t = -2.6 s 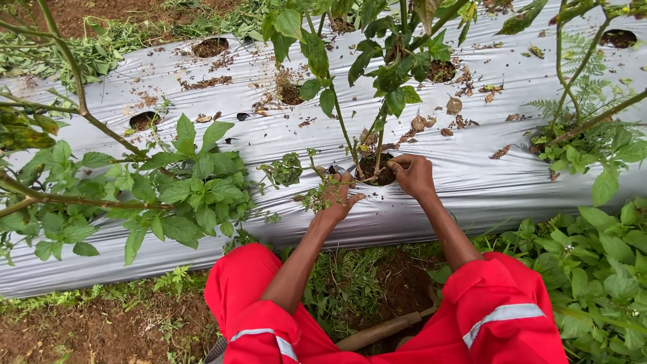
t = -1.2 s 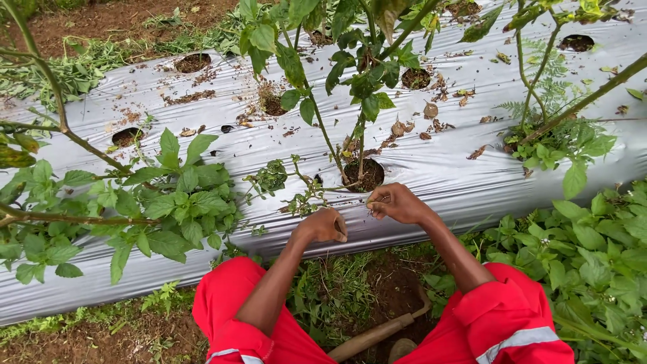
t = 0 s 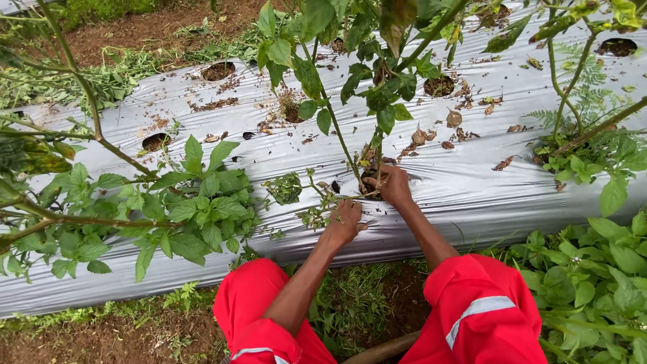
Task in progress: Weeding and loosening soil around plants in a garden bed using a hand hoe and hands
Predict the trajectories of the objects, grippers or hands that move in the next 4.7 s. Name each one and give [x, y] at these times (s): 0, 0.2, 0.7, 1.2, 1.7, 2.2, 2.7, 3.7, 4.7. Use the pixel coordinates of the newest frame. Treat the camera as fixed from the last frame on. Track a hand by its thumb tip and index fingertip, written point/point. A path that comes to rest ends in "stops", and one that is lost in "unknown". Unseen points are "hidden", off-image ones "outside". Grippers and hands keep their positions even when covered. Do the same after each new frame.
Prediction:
left hand: [367, 229]/[358, 210] [366, 227]/[358, 210] [364, 229]/[356, 214] [362, 232]/[351, 220] [364, 220]/[357, 219] [364, 222]/[355, 216] [360, 222]/[354, 216] [268, 249]/[263, 248] [241, 228]/[237, 217]
right hand: [366, 178]/[371, 169] [366, 176]/[371, 168] [365, 176]/[369, 181] [388, 186]/[386, 185] [371, 230]/[370, 227] [373, 200]/[372, 198] [357, 250]/[352, 249] [315, 280]/[308, 267] [249, 229]/[251, 220]

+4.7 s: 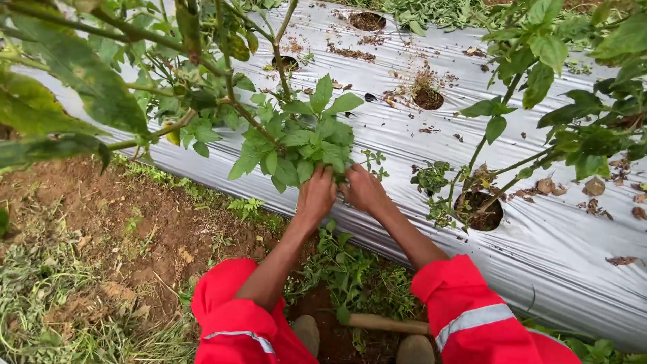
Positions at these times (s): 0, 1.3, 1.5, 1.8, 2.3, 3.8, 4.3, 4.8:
pale green leafy weed sprig: hidden hidden hidden hidden [320, 153] [320, 155] [297, 208] [299, 213]
left hand: [334, 182]/[335, 170] [321, 181]/[312, 189] [321, 172]/[314, 186] [316, 176]/[315, 185] [332, 169]/[322, 176] [346, 172]/[345, 165] [326, 180]/[319, 173] [329, 185]/[325, 176]
right hand: [342, 187]/[345, 180] [325, 174]/[324, 165] [326, 173]/[326, 166] [324, 175]/[326, 168] [325, 172]/[332, 177] [320, 153]/[327, 164] [315, 155]/[334, 162] [318, 168]/[328, 169]

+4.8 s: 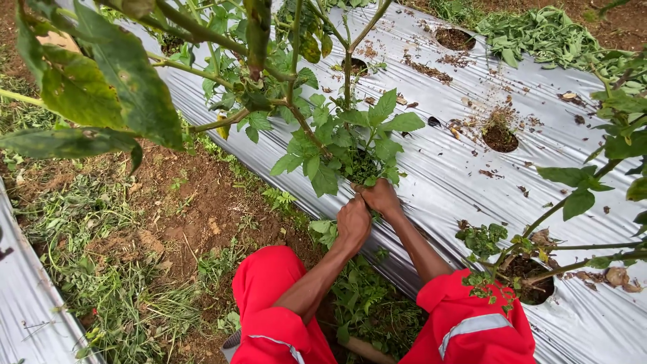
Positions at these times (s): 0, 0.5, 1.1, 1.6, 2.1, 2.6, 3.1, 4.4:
leafy weed stalk: [378, 179] [380, 184] [369, 215] [380, 240] [380, 240] [380, 240] hidden hidden
thin weed stem with pointed leaves: hidden hidden hidden [399, 172] [404, 185] [418, 182] [387, 246] [387, 246]
short weed with a leaf cluster: hidden hidden hidden hidden hidden hidden [388, 167] [361, 201]
left hand: [363, 211]/[362, 200] [368, 213]/[369, 204] [365, 208]/[362, 203] [365, 184]/[369, 176] [370, 188]/[372, 180] [367, 189]/[375, 179] [371, 190]/[375, 179] [368, 192]/[367, 185]
right hand: [356, 192]/[367, 195] [362, 190]/[367, 201] [358, 196]/[373, 201] [366, 193]/[378, 195] [368, 187]/[384, 191] [380, 191]/[379, 197] [369, 183]/[376, 191] [365, 199]/[375, 200]

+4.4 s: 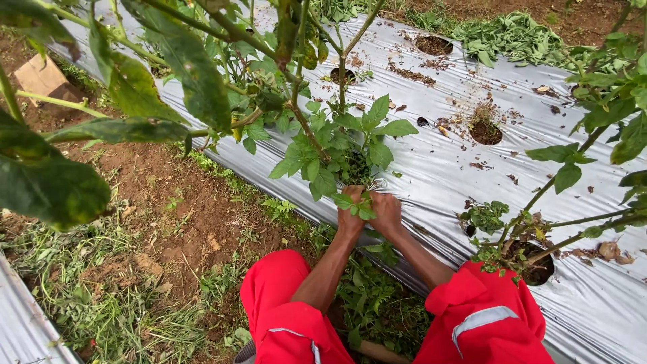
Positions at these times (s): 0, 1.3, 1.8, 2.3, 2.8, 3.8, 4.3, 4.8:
large broad-leaved weed: [375, 130] [375, 130] [375, 130] [374, 149] [383, 157] [360, 270] [360, 284] [360, 284]
small-leaved weed sprig: hidden hidden hidden hidden hidden [357, 176] [356, 188] [381, 179]
left hand: [361, 197]/[359, 190] [364, 192]/[364, 182] [373, 193]/[369, 186] [370, 189]/[369, 182] [371, 189]/[364, 166] [360, 196]/[369, 179] [358, 188]/[360, 182] [369, 190]/[366, 176]
right hand: [359, 203]/[368, 203] [361, 239]/[363, 232] [359, 165]/[370, 167] [356, 169]/[363, 156] [368, 155]/[369, 158] [378, 290]/[381, 284] [366, 193]/[365, 181] [372, 177]/[376, 186]

